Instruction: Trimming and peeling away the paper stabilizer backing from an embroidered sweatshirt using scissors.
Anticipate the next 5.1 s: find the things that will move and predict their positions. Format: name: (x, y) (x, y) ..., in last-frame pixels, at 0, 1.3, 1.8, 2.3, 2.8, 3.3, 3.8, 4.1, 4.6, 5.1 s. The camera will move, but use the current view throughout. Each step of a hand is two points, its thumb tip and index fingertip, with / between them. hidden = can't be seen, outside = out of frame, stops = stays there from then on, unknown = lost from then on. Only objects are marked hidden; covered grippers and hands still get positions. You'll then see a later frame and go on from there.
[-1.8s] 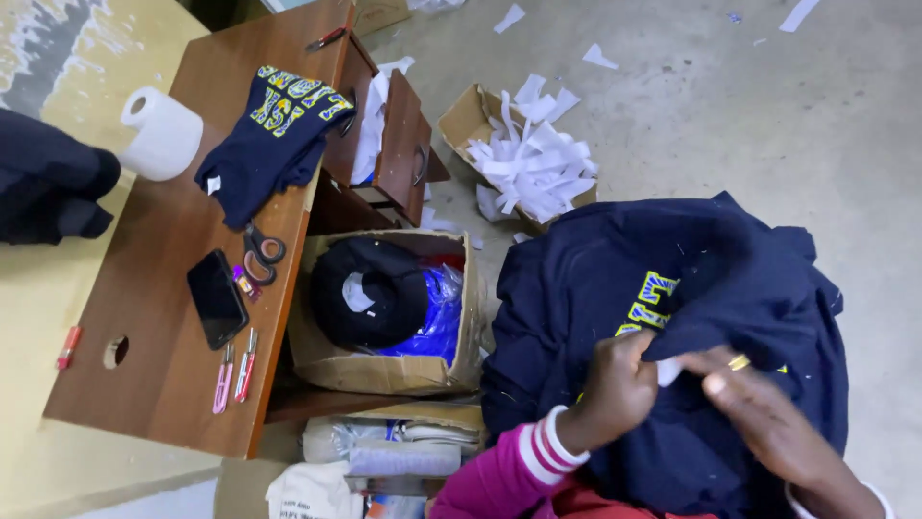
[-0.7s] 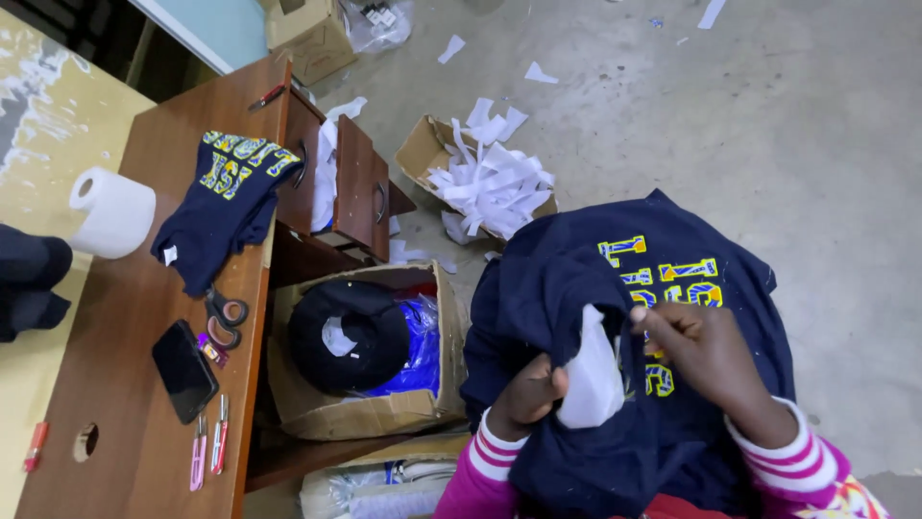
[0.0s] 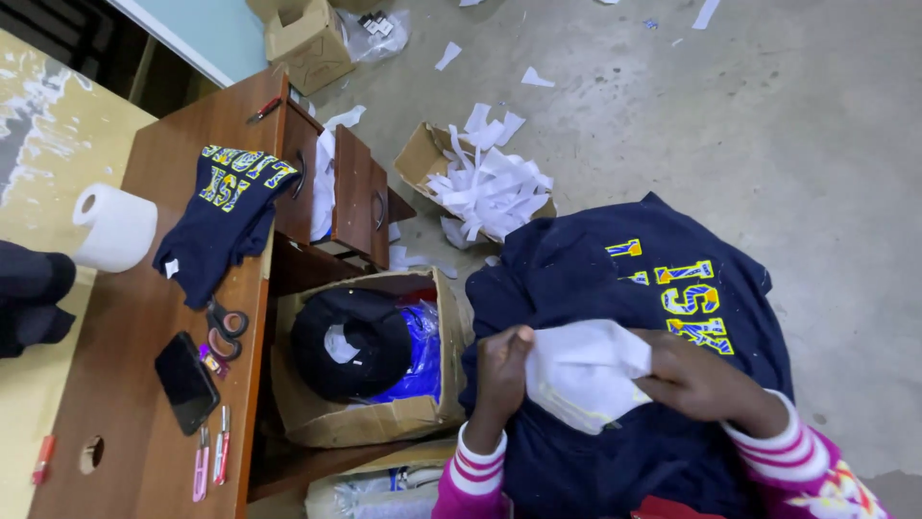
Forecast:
navy embroidered sweatshirt: (619, 375) (642, 397) (632, 386) (631, 371) (632, 358) (630, 380) (633, 364) (631, 353) (626, 355) (621, 367)
white stabilizer sheet with stitched lettering: (586, 372) (594, 318) (590, 353) (596, 355) (580, 379) (577, 335) (574, 330) (579, 321) (556, 354) (563, 309)
torn white stabilizer strips: hidden hidden hidden hidden (432, 369) (497, 329) (603, 322) (644, 324) (630, 298) (608, 292)
left hand: (526, 328)/(515, 359) (541, 375)/(563, 348) (496, 363)/(521, 337) (526, 357)/(521, 340) (389, 337)/(389, 339) (510, 360)/(528, 356) (607, 353)/(598, 345) (633, 352)/(619, 346) (616, 340)/(613, 347) (602, 328)/(597, 351)
right hand: (625, 380)/(627, 379) (661, 277)/(663, 245) (649, 343)/(700, 360) (649, 352)/(687, 382) (633, 360)/(629, 354) (615, 340)/(610, 314) (628, 349)/(627, 369) (639, 354)/(651, 382) (917, 368)/(837, 342) (837, 298)/(830, 315)

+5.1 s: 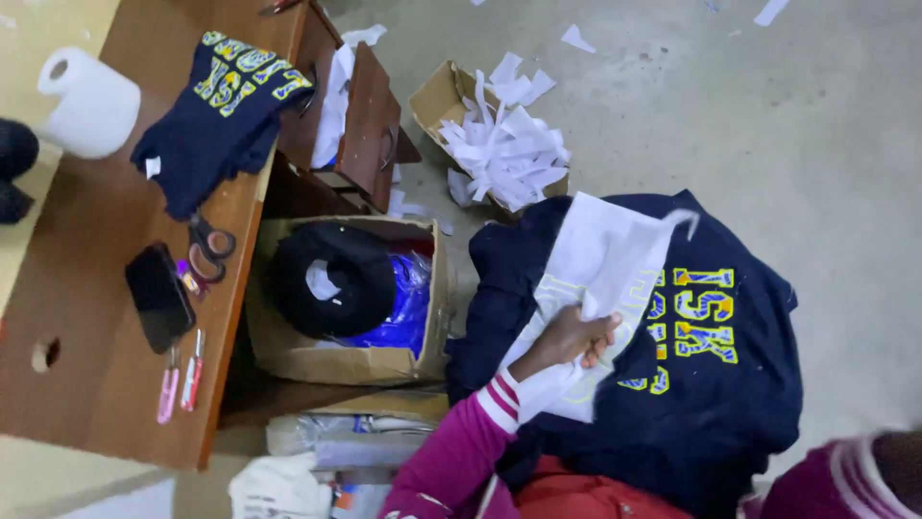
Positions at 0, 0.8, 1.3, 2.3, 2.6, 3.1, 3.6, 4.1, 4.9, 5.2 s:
navy embroidered sweatshirt: (634, 360) (631, 257) (633, 246) (533, 303) (537, 308) (636, 333) (654, 327) (660, 352) (646, 360) (645, 358)
white stabilizer sheet with stitched lettering: (579, 296) (604, 255) (615, 244) (605, 292) (603, 305) (604, 296) (598, 300) (602, 297) (643, 289) (634, 294)
large black-handled scissors: (206, 242) (206, 242) (206, 242) (206, 242) (206, 242) (229, 280) (313, 359) (479, 384) (580, 478) (538, 481)
small cardboard box of paper scraps: (488, 138) (488, 138) (480, 137) (476, 183) stops
torn white stabilizer strips: (627, 281) (493, 195) (511, 166) hidden hidden hidden hidden hidden hidden hidden
left hand: (619, 319)/(610, 341) (502, 176)/(505, 177) (518, 208)/(521, 213) (379, 315)/(391, 309) (219, 382)/(227, 376) (235, 271)/(210, 272) (340, 400)/(348, 376) (522, 444)/(527, 392) outside/(565, 510) outside/(519, 514)
right hand: (881, 315)/(871, 332) (594, 278)/(595, 288) (608, 290)/(608, 296) (620, 312)/(613, 311) (615, 327)/(604, 319) (642, 338)/(628, 326) (613, 398)/(599, 385) (575, 426)/(574, 419) (624, 384)/(604, 359) (602, 379)/(583, 355)

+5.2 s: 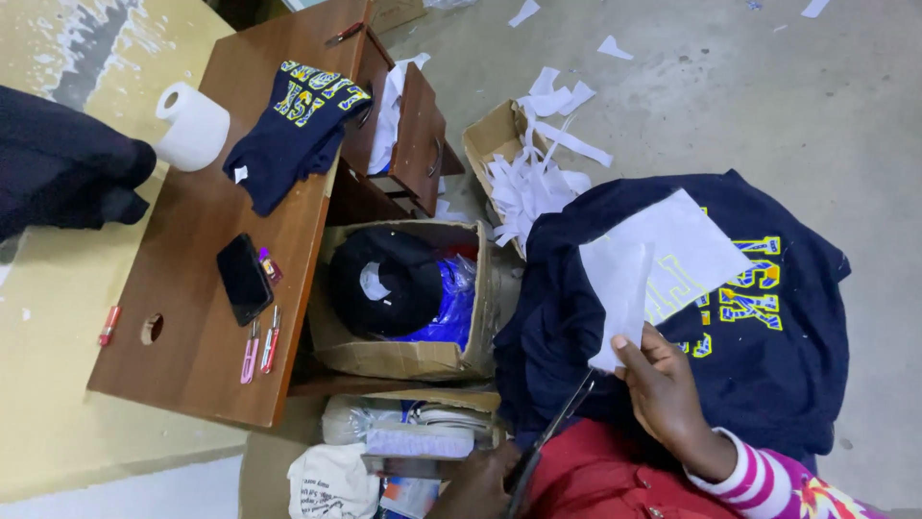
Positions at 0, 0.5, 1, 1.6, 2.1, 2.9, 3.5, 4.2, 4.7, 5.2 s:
navy embroidered sweatshirt: (663, 324) (648, 331) (644, 333) (653, 335) (664, 338) (658, 338) (687, 339) (703, 315) (666, 323) (663, 320)
white stabilizer sheet with stitched lettering: (658, 267) (640, 283) (632, 289) (628, 288) (624, 286) (618, 281) (623, 286) (558, 272) (551, 312) (548, 319)
large black-handled scissors: (550, 430) (546, 420) (544, 417) (539, 383) (536, 361) (505, 339) (642, 192) (476, 293) (480, 341) (444, 334)
white stabilizer offcuts: hidden hidden hidden hidden hidden (584, 342) (623, 448) (602, 393) hidden hidden
left hand: (527, 491)/(529, 464) (529, 474)/(526, 455) (532, 472)/(528, 460) (546, 440)/(540, 435) (540, 414)/(536, 394) (508, 381)/(500, 371) (629, 234)/(626, 221) (552, 312)/(537, 278) (548, 357)/(533, 320) (504, 363)/(486, 340)
right hand: (619, 338)/(604, 319) (574, 389)/(566, 393) (559, 411)/(574, 430) (558, 417)/(544, 408) (562, 412)/(546, 399) (595, 400)/(607, 427) (609, 418)/(652, 444) (618, 366)/(610, 360) (578, 383)/(606, 341) (612, 373)/(564, 323)

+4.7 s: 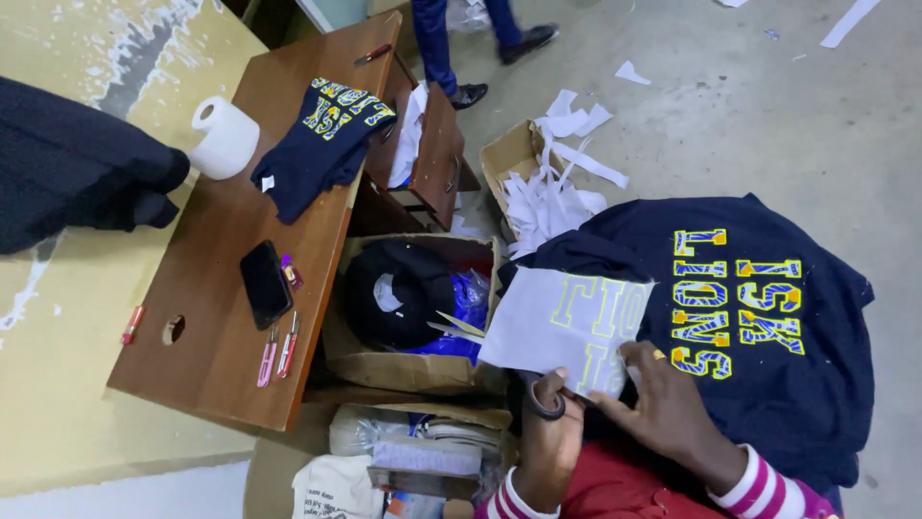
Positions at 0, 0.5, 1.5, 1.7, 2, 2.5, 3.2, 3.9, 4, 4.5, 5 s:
white stabilizer sheet with stitched lettering: (569, 324) (565, 332) (616, 332) (624, 329) (620, 351) (623, 356) (638, 324) (683, 298) (691, 297) (691, 313) (684, 342)
large black-handled scissors: (497, 350) (460, 343) (497, 316) (508, 315) (496, 295) (508, 309) (515, 285) (565, 449) (569, 459) (583, 426) (591, 410)
white stabilizer offcuts: hidden hidden (744, 384) (693, 399) (694, 411) (696, 429) (698, 456) (665, 439) (656, 430) (644, 435) (649, 458)
left hand: (565, 369)/(550, 332) (519, 374)/(502, 351) (537, 361)/(547, 333) (547, 376)/(551, 323) (546, 346)/(539, 317) (499, 302)/(528, 313) (543, 310)/(522, 283) (551, 514)/(544, 487) (547, 509)/(544, 499) (570, 482)/(568, 448) (574, 464)/(567, 438)
right hand: (594, 397)/(623, 357) (628, 389)/(581, 336) (615, 428)/(630, 369) (609, 382)/(609, 375) (621, 413)/(619, 411) (637, 403)/(620, 403) (631, 385)/(651, 414) (646, 364)/(635, 385) (645, 353)/(630, 377) (638, 369)/(622, 391) (631, 394)/(610, 413)

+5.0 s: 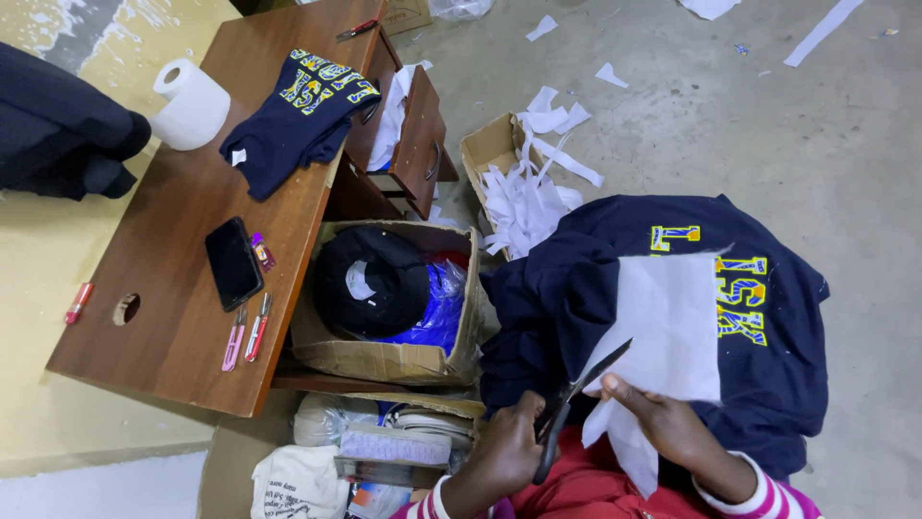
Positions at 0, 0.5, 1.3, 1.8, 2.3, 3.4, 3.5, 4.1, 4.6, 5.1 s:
navy embroidered sweatshirt: (648, 324) (644, 317) (650, 324) (656, 328) hidden (696, 307) (682, 303) (660, 319) (662, 317) (651, 318)
white stabilizer sheet with stitched lettering: (663, 329) (653, 346) (613, 327) (550, 333) hidden (676, 310) (655, 312) (608, 332) (612, 359) (599, 336)
large black-handled scissors: (569, 394) (569, 386) (539, 370) (478, 307) hidden (620, 280) (590, 284) (557, 278) (597, 282) (538, 284)
white stabilizer offcuts: (624, 440) (627, 441) (593, 401) (646, 336) (764, 394) (676, 436) (687, 424) (653, 315) (642, 346) (628, 308)
left hand: (552, 446)/(544, 421) (552, 435)/(543, 416) (543, 402)/(530, 384) (500, 326)/(482, 307) unknown
right hand: (609, 379)/(587, 397) (599, 382)/(590, 405) (585, 394)/(565, 382) (652, 388)/(641, 378) (769, 356)/(782, 376) (641, 347)/(640, 353) (645, 347)/(636, 346) (632, 303)/(651, 270) (596, 298)/(586, 285) (591, 296)/(581, 290)

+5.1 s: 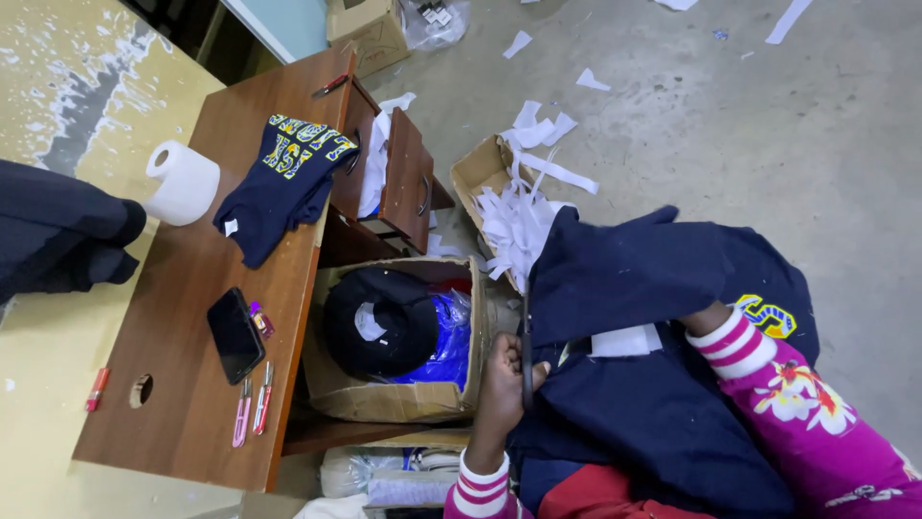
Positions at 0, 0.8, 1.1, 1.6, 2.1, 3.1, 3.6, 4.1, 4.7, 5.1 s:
navy embroidered sweatshirt: (648, 353) (661, 371) (660, 380) (647, 387) (651, 370) (644, 363) (659, 377) (657, 371) (649, 375) (647, 366)
white stabilizer sheet with stitched lettering: (592, 387) (572, 352) (607, 313) (592, 250) (540, 264) (484, 304) (595, 332) (509, 321) (504, 342) (500, 324)
large black-handled scissors: (527, 332) (521, 316) (538, 292) (587, 344) (513, 313) (408, 268) (571, 304) (391, 300) (394, 301) (412, 300)
white stabilizer offcuts: (625, 342) (638, 396) (668, 373) (625, 280) (623, 375) (651, 336) (668, 329) (623, 385) (642, 417) (635, 420)
left hand: (549, 362)/(526, 352) (540, 332)/(519, 309) (549, 330)/(522, 317) (592, 404)/(574, 385) (540, 329)/(519, 329) (492, 291)/(457, 275) (573, 349)/(538, 316) (469, 320)/(458, 280) (447, 304)/(455, 287) (435, 287)/(451, 276)
right hand: (586, 333)/(575, 328) (609, 369)/(600, 368) (639, 316)/(635, 312) (620, 220)/(604, 220) (581, 326)/(562, 294) (623, 271)/(628, 235) (642, 271)/(624, 258) (567, 337)/(554, 337) (577, 366)/(583, 312) (565, 361)/(566, 340)

